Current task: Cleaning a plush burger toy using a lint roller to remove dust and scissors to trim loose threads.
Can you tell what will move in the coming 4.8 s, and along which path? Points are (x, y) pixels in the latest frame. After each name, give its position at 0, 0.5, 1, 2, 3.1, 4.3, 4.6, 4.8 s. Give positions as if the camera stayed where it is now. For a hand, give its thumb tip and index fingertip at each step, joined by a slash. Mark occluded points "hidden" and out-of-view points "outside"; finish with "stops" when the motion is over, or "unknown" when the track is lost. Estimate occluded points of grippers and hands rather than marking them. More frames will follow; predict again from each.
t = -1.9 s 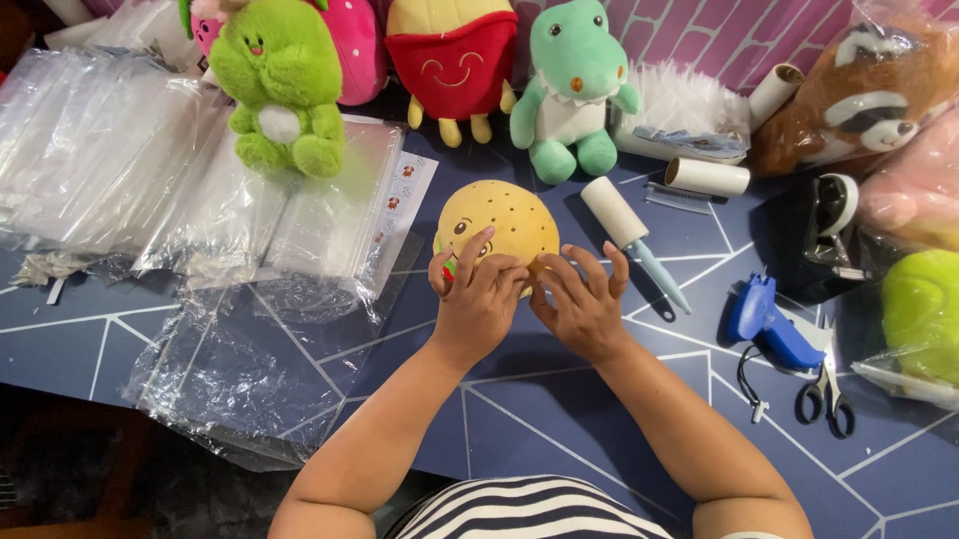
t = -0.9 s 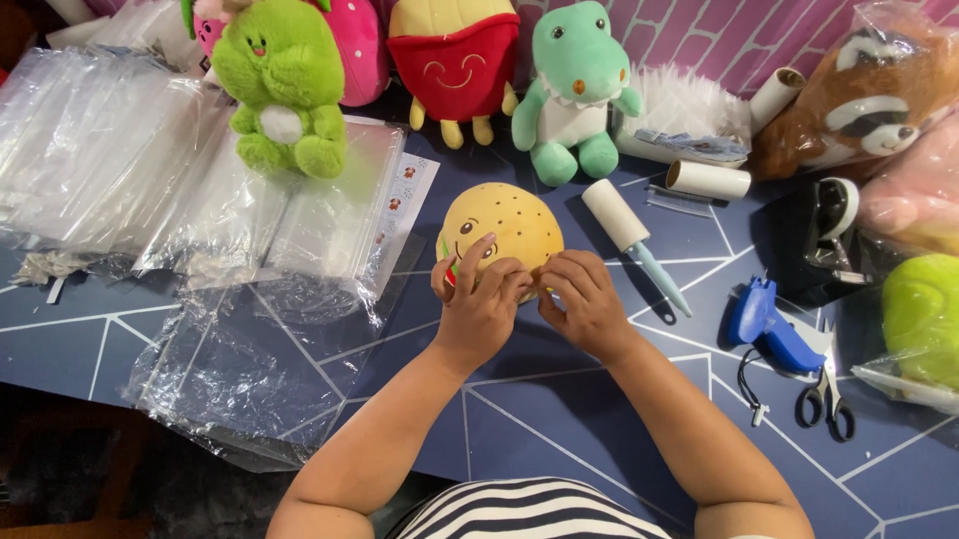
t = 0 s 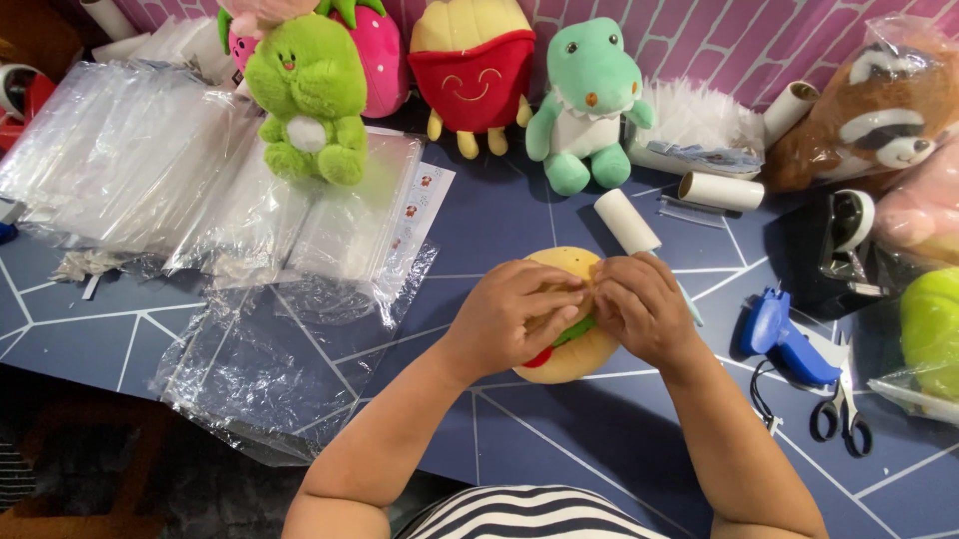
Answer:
plush burger toy: (565, 317) (557, 322) (545, 321) (541, 328) (549, 326) (575, 325) (574, 313) (566, 308)
left hand: (576, 310)/(589, 300) (560, 320)/(567, 303) (541, 311)/(539, 309) (532, 331)/(539, 307) (546, 317)/(547, 315) (582, 319)/(583, 316) (563, 290)/(563, 288) (546, 276)/(547, 276)
right hand: (590, 295)/(596, 283) (570, 308)/(568, 293) (554, 306)/(552, 298) (547, 322)/(549, 309) (557, 316)/(552, 307) (589, 319)/(589, 317) (671, 287)/(676, 275) (669, 314)/(690, 279)

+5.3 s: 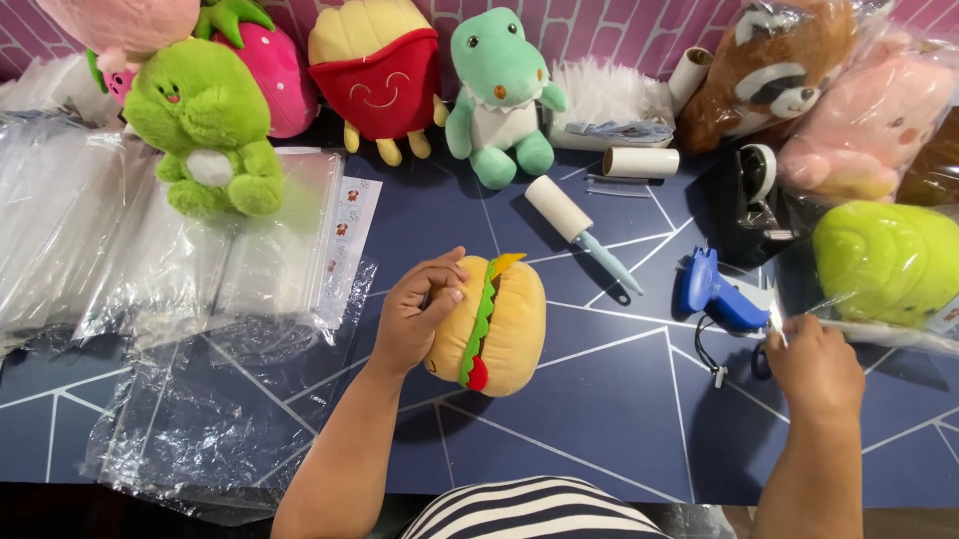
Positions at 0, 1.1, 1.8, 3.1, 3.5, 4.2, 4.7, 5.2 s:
plush burger toy: (487, 325) (489, 334) (490, 333) (498, 347) (499, 347) (499, 344) (500, 343) (507, 346)
black-handled scissors: (778, 329) (790, 382) (833, 399) (580, 335) (583, 336) (576, 340) (625, 302) (503, 256)
left hand: (456, 291)/(461, 292) (468, 294)/(472, 295) (469, 291)/(473, 292) (485, 310)/(487, 310) (489, 312)/(489, 311) (497, 316)/(489, 303) (499, 313)/(490, 303) (494, 304)/(485, 297)
right hand: (773, 331)/(787, 333) (789, 414)/(809, 390) (857, 452)/(884, 398) (621, 363)/(594, 330) (621, 363)/(597, 331) (605, 361)/(573, 365) (602, 342)/(608, 307) (491, 300)/(504, 262)

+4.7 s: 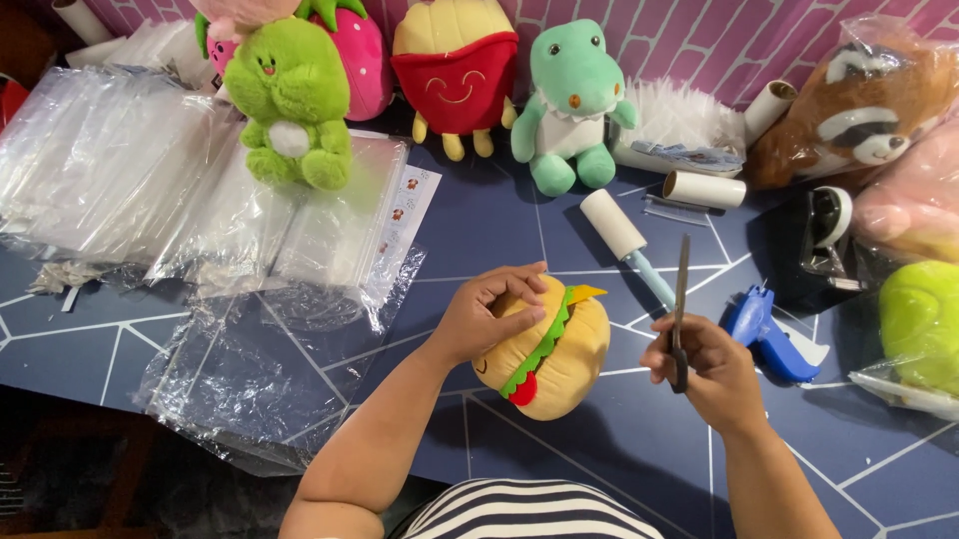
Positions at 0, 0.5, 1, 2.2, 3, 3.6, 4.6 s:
plush burger toy: (542, 347) (548, 352) (547, 354) (553, 355) (560, 357) stops
black-handled scissors: (679, 326) (571, 260) (578, 269) (601, 288) (621, 289) (581, 305) (607, 289)
left hand: (546, 317)/(537, 307) (540, 309)/(533, 301) (538, 311)/(540, 302) (560, 324)/(548, 310) (569, 326)/(564, 310) (565, 325)/(566, 321) (575, 319)/(569, 317)
right hand: (644, 364)/(654, 330) (539, 304)/(557, 269) (549, 314)/(564, 279) (559, 318)/(578, 289) (575, 313)/(596, 288) (612, 346)/(593, 300) (591, 318)/(601, 280)

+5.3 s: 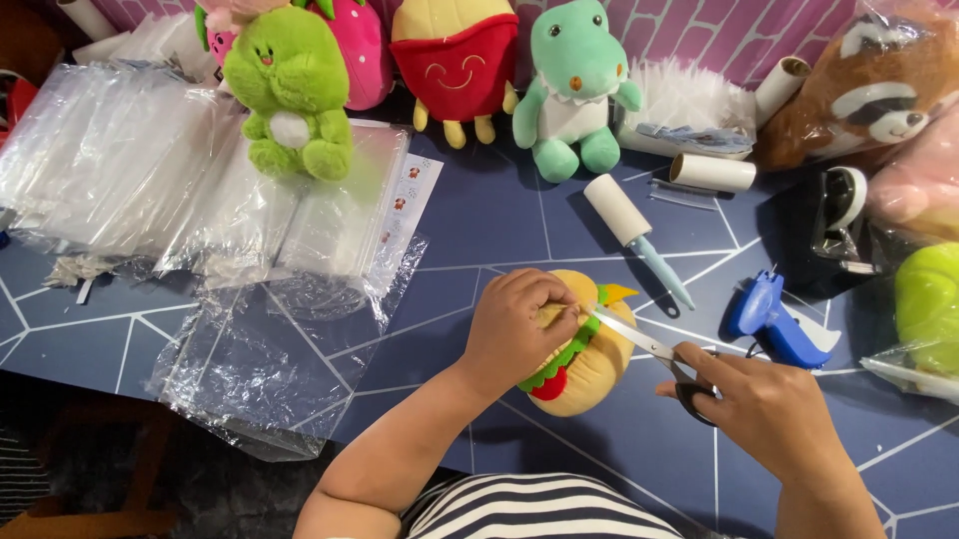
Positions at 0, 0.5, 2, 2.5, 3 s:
black-handled scissors: (659, 352) (654, 357) (639, 388) (623, 397) (644, 381)
right hand: (665, 383)/(686, 357) (660, 390)/(682, 365) (650, 415)/(629, 414) (640, 424)/(606, 417) (624, 437)/(646, 386)

